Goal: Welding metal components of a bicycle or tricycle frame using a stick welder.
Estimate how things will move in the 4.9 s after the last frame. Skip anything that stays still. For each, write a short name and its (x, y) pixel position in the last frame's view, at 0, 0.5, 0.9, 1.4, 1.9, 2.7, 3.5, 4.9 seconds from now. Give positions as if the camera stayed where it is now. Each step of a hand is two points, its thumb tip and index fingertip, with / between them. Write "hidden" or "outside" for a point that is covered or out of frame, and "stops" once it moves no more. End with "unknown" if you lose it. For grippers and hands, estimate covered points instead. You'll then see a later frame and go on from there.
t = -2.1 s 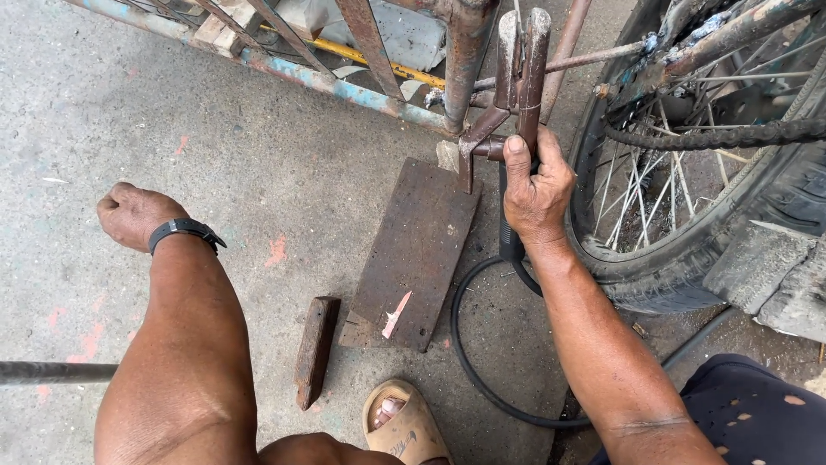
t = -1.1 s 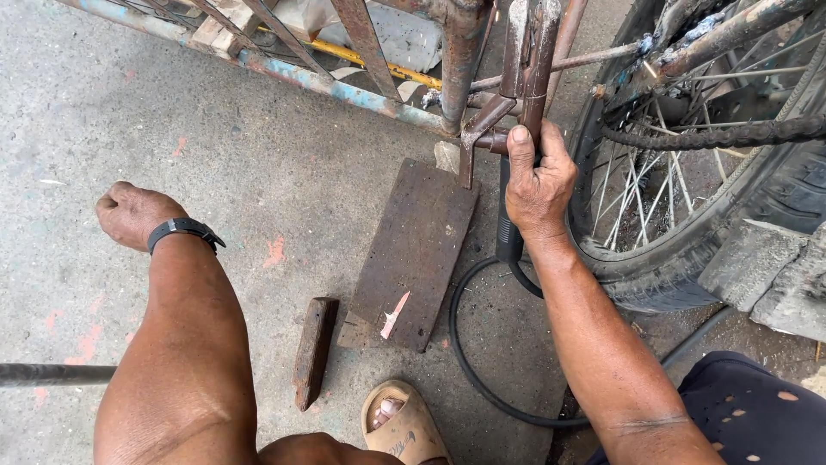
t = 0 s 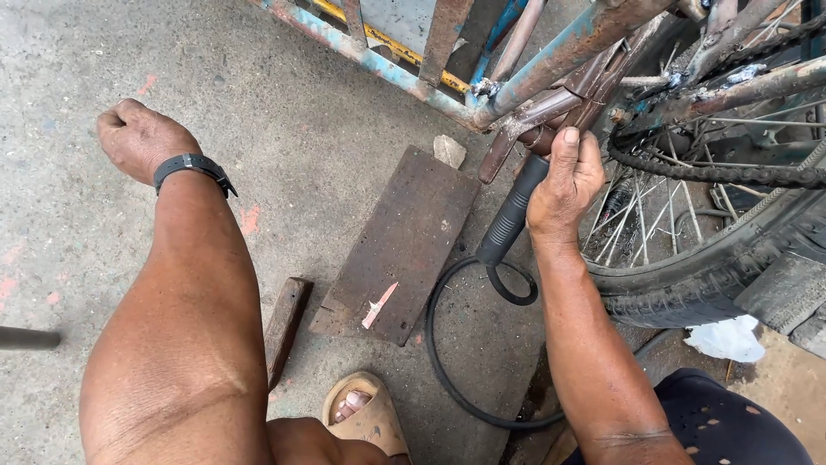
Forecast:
right hand: (575, 135)/(552, 149) (579, 133)/(557, 144) (579, 134)/(555, 143) (580, 131)/(556, 136) (579, 129)/(555, 130) (584, 131)/(558, 136) (580, 127)/(554, 127) (590, 117)/(563, 129)

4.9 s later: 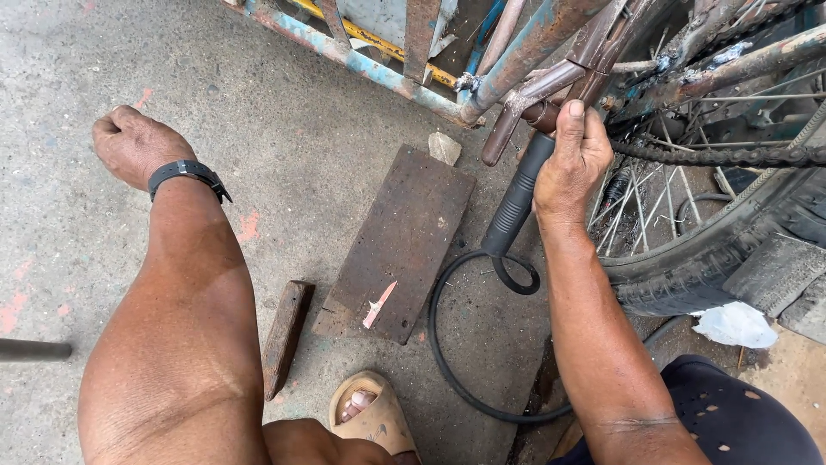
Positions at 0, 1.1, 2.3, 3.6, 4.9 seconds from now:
brown welding electrode holder with black grip: (554, 119) (552, 116) (469, 302) (465, 296) (547, 248)
left hand: (115, 116)/(133, 119) (115, 117)/(133, 121) (46, 131)/(72, 130) (119, 91)/(127, 86) (133, 93)/(154, 102)
right hand: (580, 106)/(554, 120) (579, 106)/(552, 116) (477, 281)/(458, 277) (451, 342)/(481, 280) (553, 255)/(546, 227)

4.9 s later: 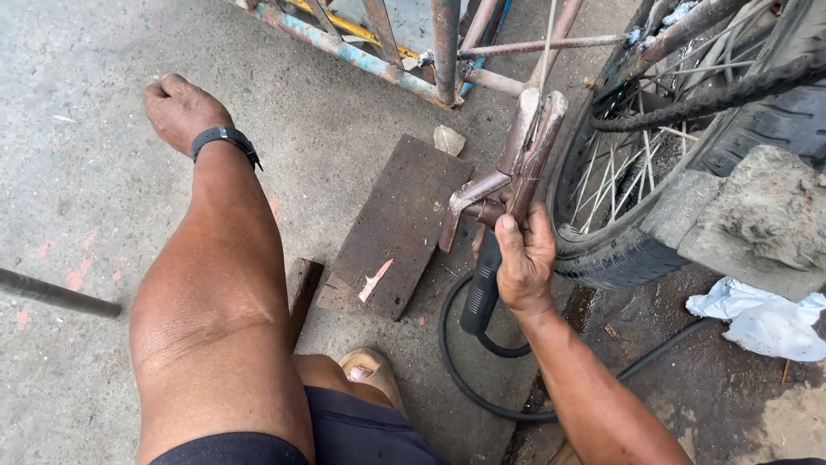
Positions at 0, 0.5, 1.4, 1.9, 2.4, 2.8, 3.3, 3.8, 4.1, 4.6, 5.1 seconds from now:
brown welding electrode holder with black grip: (506, 212) (505, 143) (497, 126) (502, 121) (503, 139) (502, 123) (503, 118) (506, 118) (508, 115) (508, 129) (503, 119)
left hand: (163, 81)/(180, 89) (145, 94)/(162, 101) (151, 98)/(166, 107) (154, 94)/(169, 104) (156, 94)/(170, 102) stops
right hand: (510, 218)/(507, 193) (523, 137)/(497, 138) (514, 116)/(490, 120) (520, 111)/(490, 119) (526, 131)/(494, 132) (524, 112)/(484, 119) (525, 108)/(484, 116) (527, 108)/(487, 115) (529, 104)/(487, 112) (534, 120)/(503, 118) (525, 108)/(483, 118)

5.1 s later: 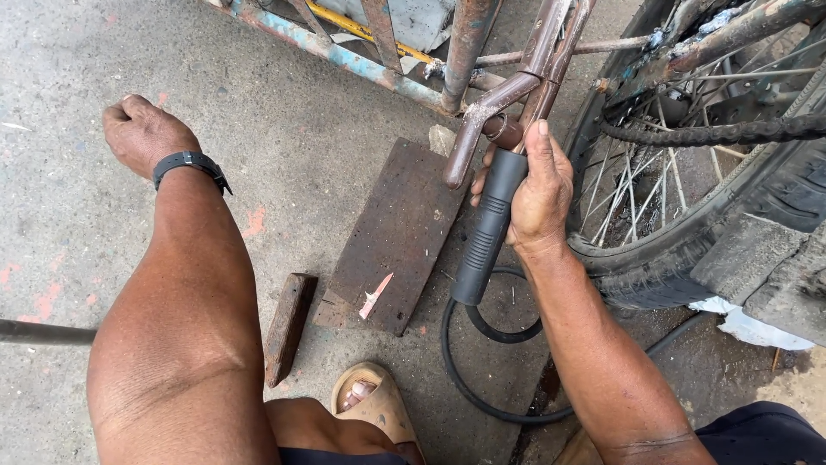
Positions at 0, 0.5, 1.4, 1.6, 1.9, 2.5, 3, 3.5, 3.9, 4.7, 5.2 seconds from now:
brown welding electrode holder with black grip: (515, 136) (518, 129) (521, 125) (521, 125) (524, 125) (520, 129) (521, 120) (526, 117) (525, 115) (535, 122) (544, 107)
right hand: (541, 125)/(492, 134) (544, 115)/(494, 121) (547, 113)/(499, 121) (547, 113)/(497, 120) (549, 116)/(498, 122) (548, 117)/(497, 122) (548, 107)/(499, 113) (552, 103)/(506, 114) (553, 102)/(506, 116) (568, 112)/(524, 103) (577, 95)/(517, 102)

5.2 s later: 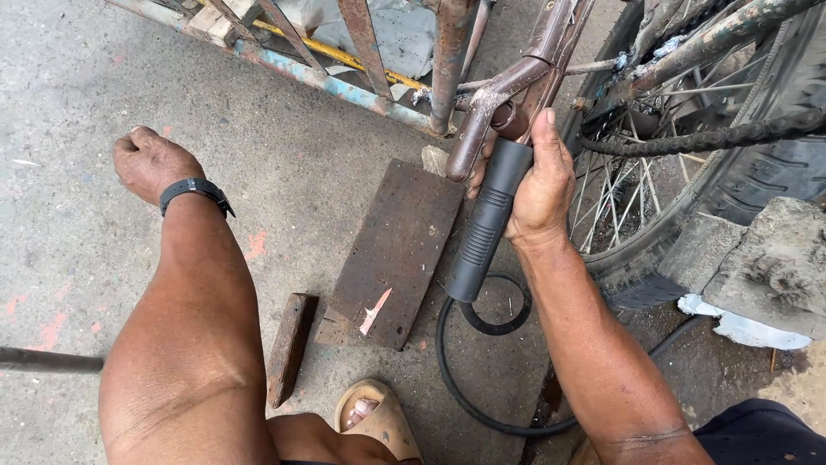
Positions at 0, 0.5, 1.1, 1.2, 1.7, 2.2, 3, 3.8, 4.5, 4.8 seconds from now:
brown welding electrode holder with black grip: (520, 127) (518, 127) (513, 120) (513, 120) (513, 117) (515, 115) (518, 117) (534, 117) (529, 115) (527, 113)
right hand: (548, 115)/(496, 123) (547, 115)/(495, 120) (542, 109)/(493, 112) (541, 109)/(493, 113) (540, 105)/(492, 115) (543, 103)/(492, 115) (546, 107)/(498, 110) (560, 104)/(511, 114) (554, 104)/(509, 109) (553, 101)/(500, 111)

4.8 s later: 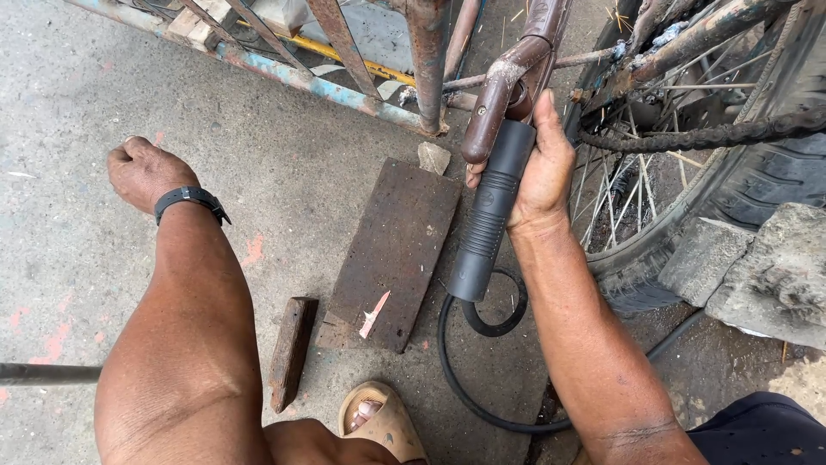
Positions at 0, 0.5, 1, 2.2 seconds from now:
brown welding electrode holder with black grip: (520, 108) (531, 113) (531, 96) (536, 80)
right hand: (547, 95)/(492, 107) (559, 99)/(522, 96) (569, 80)/(487, 86) (574, 57)/(498, 68)

